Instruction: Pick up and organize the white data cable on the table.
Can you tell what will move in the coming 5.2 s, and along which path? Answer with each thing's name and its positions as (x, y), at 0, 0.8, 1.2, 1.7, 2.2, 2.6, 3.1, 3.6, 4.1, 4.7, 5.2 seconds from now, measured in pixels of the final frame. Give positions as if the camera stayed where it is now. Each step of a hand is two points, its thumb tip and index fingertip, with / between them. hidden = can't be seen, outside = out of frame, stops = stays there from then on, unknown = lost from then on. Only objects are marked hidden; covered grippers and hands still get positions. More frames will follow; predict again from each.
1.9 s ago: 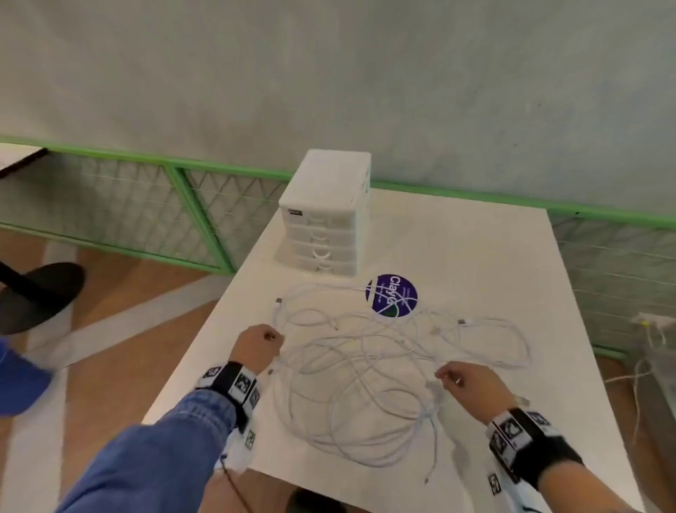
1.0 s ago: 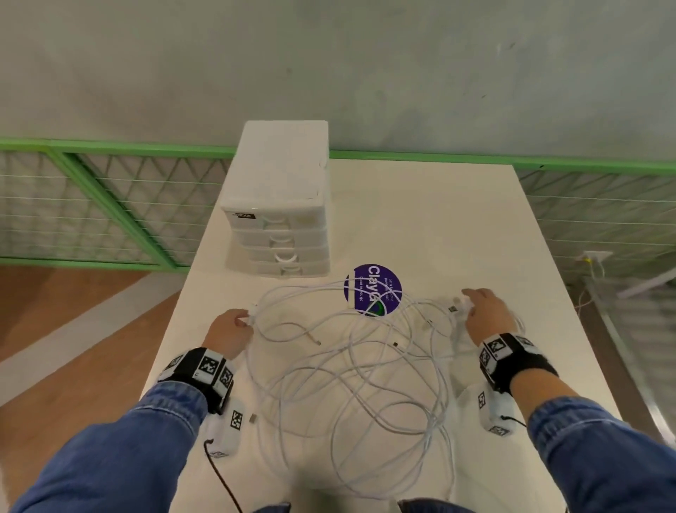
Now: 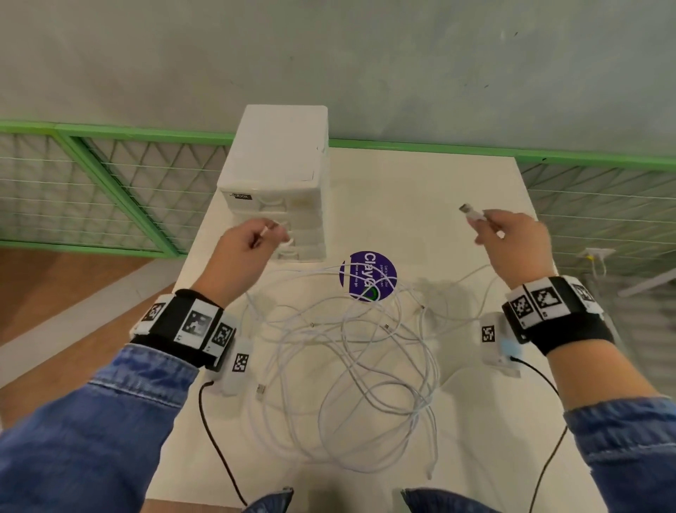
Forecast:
bunch of white data cables: (354, 360) (349, 364) (355, 363) (370, 361) (384, 365) (388, 373) (384, 366) (369, 354) (374, 350) (396, 374) (413, 393)
left hand: (285, 227)/(288, 241) (272, 382)/(260, 384) (280, 313)/(282, 312) (354, 293)/(347, 282) (394, 298)/(393, 300) (366, 284)/(367, 311) (387, 296)/(396, 313) (375, 258)/(373, 265) (397, 238)/(397, 255) (334, 218)/(339, 203) (357, 252)/(367, 231)
right hand: (475, 216)/(473, 226) (446, 349)/(450, 348) (491, 348)/(490, 349) (523, 367)/(512, 362) (496, 379)/(511, 374) (487, 322)/(485, 324) (393, 305)/(397, 306) (377, 284)/(372, 283) (349, 302)/(355, 259) (384, 304)/(362, 306) (399, 332)/(385, 353)

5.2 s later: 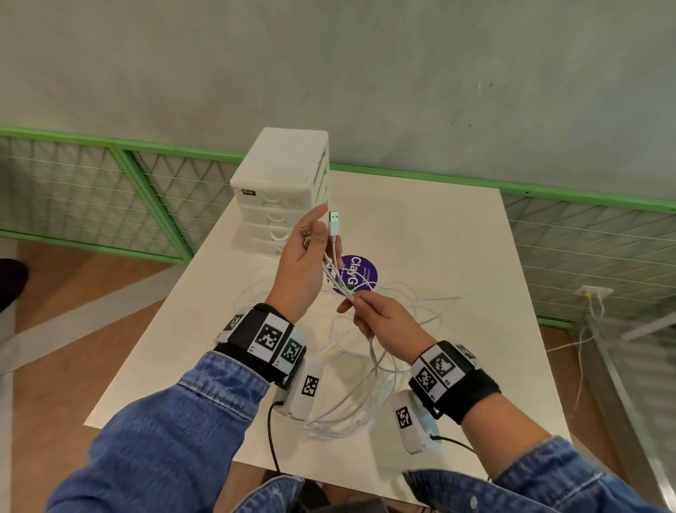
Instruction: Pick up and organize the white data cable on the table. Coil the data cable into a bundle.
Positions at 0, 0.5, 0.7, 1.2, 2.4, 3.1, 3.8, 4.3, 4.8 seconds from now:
bunch of white data cables: (364, 354) (347, 333) (347, 331) (345, 337) (356, 318) (361, 322) (351, 326) (351, 328) (340, 304)
left hand: (317, 219)/(330, 209) (326, 212)/(345, 206) (330, 206)/(341, 200) (317, 224)/(310, 222) (318, 189)/(298, 221) (358, 230)/(357, 263) (318, 154)/(329, 161) (362, 258)/(332, 275) (338, 224)/(299, 224)
right hand: (354, 298)/(339, 311) (333, 277)/(315, 290) (329, 276)/(316, 294) (339, 273)/(336, 288) (373, 301)/(385, 292) (377, 235)/(355, 219) (343, 294)/(336, 288) (362, 274)/(352, 265) (378, 251)/(368, 253)

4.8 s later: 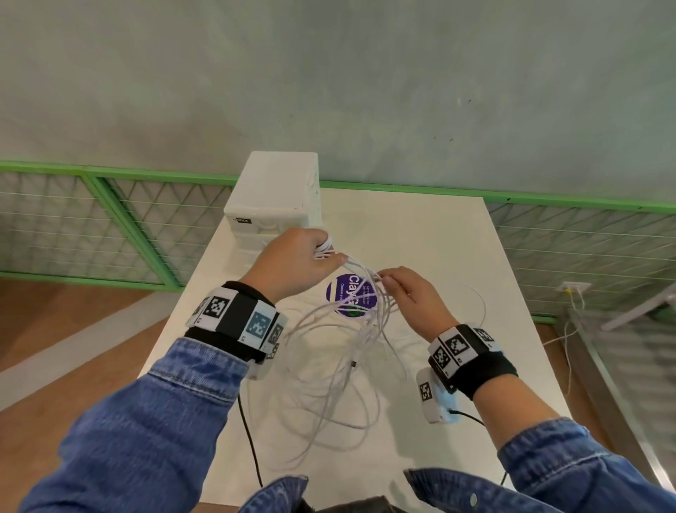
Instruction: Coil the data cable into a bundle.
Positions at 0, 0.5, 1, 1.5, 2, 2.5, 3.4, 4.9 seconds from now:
bunch of white data cables: (354, 333) (341, 315) (341, 332) (351, 319) (364, 335) (372, 339) (342, 323) (359, 327)
left hand: (347, 253)/(309, 257) (321, 237)/(284, 246) (354, 255)/(322, 265) (332, 233)/(297, 248) (359, 251)/(328, 258) (371, 258)/(356, 300) (291, 168)/(314, 173) (319, 278)/(290, 283)
right hand: (385, 275)/(374, 277) (434, 297)/(423, 304) (351, 295)/(343, 279) (382, 340)/(369, 325) (352, 285)/(367, 237) (370, 272)/(372, 278) (337, 333)/(333, 345) (428, 289)/(422, 301)

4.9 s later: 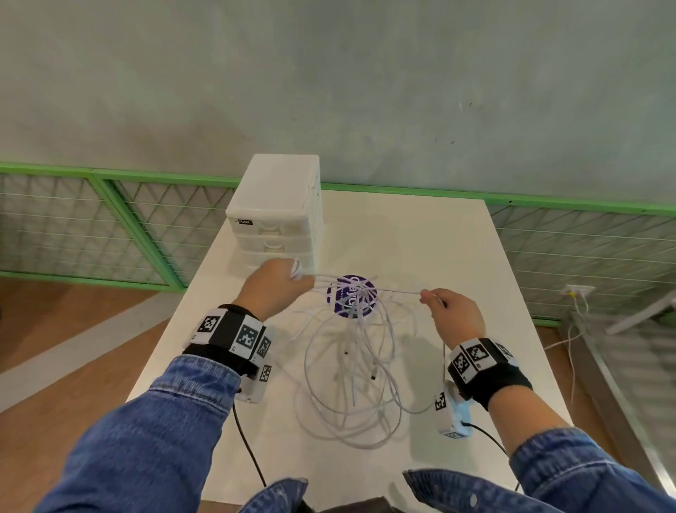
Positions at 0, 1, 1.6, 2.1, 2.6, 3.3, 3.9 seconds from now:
bunch of white data cables: (357, 328) (355, 328) (341, 346) (342, 333) (328, 329) (333, 320) (336, 308)
left hand: (317, 278)/(289, 284) (339, 274)/(312, 277) (338, 291)/(317, 293) (292, 304)/(273, 304) (315, 289)/(288, 296) (307, 273)/(281, 283) (292, 254)/(262, 267)
right hand: (426, 291)/(421, 302) (402, 287)/(385, 278) (363, 324)/(339, 312) (418, 278)/(412, 276) (398, 290)/(382, 271) (352, 327)/(337, 319) (389, 302)/(387, 302)

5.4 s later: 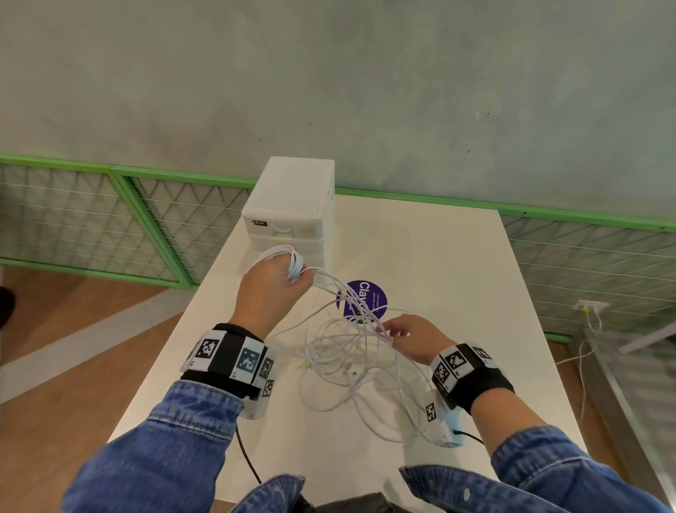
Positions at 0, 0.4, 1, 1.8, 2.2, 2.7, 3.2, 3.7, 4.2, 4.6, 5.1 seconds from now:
bunch of white data cables: (349, 323) (354, 322) (358, 320) (352, 321) (348, 308) (352, 317) (351, 313) (347, 281) (361, 315) (365, 331) (368, 322)
left hand: (310, 269)/(286, 282) (317, 269)/(293, 282) (292, 271)/(269, 284) (347, 282)/(321, 293) (316, 262)/(280, 270) (335, 300)/(308, 319) (349, 264)/(338, 308) (320, 186)/(345, 192) (354, 272)/(344, 281) (373, 328)/(350, 313) (351, 309)/(324, 316)
right hand: (386, 336)/(376, 332) (386, 341)/(384, 340) (408, 328)/(398, 320) (352, 308)/(350, 289) (396, 317)/(394, 322) (353, 314)/(350, 278) (374, 282)/(367, 282) (352, 324)/(356, 329) (362, 309)/(366, 313) (369, 329)/(373, 312) (432, 292)/(420, 297)

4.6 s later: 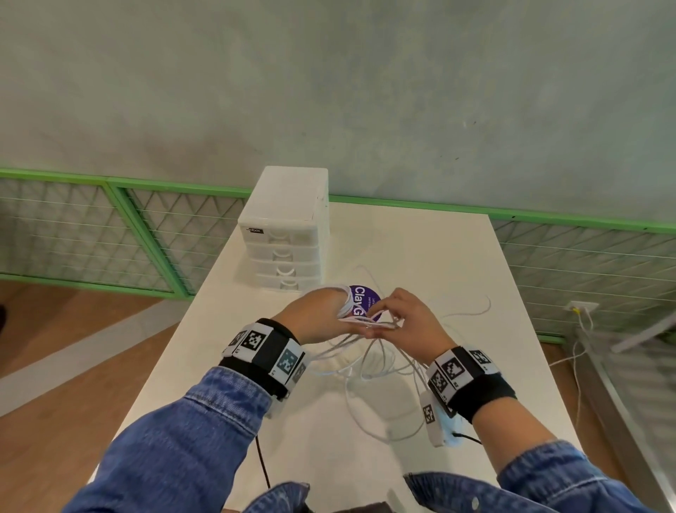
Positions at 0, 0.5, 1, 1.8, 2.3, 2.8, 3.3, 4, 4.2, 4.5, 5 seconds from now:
bunch of white data cables: (361, 333) (364, 324) (358, 323) (343, 331) (351, 317) (351, 302) (363, 317) (359, 312) (364, 312) (357, 306) (363, 291)
left hand: (369, 329)/(345, 316) (347, 311)/(321, 319) (361, 314)/(331, 316) (335, 309)/(308, 314) (332, 283)/(300, 293) (349, 270)/(321, 280) (340, 313)/(311, 328) (362, 283)/(340, 310) (365, 287)/(346, 319) (373, 284)/(357, 309) (371, 255)/(363, 292)
right hand: (364, 331)/(368, 314) (426, 293)/(414, 299) (377, 318)/(355, 309) (418, 294)/(407, 267) (379, 317)/(374, 312) (369, 294)/(356, 271) (390, 298)/(392, 304) (359, 299)/(345, 299) (372, 295)/(351, 280) (378, 290)/(359, 256) (386, 272)/(373, 241)

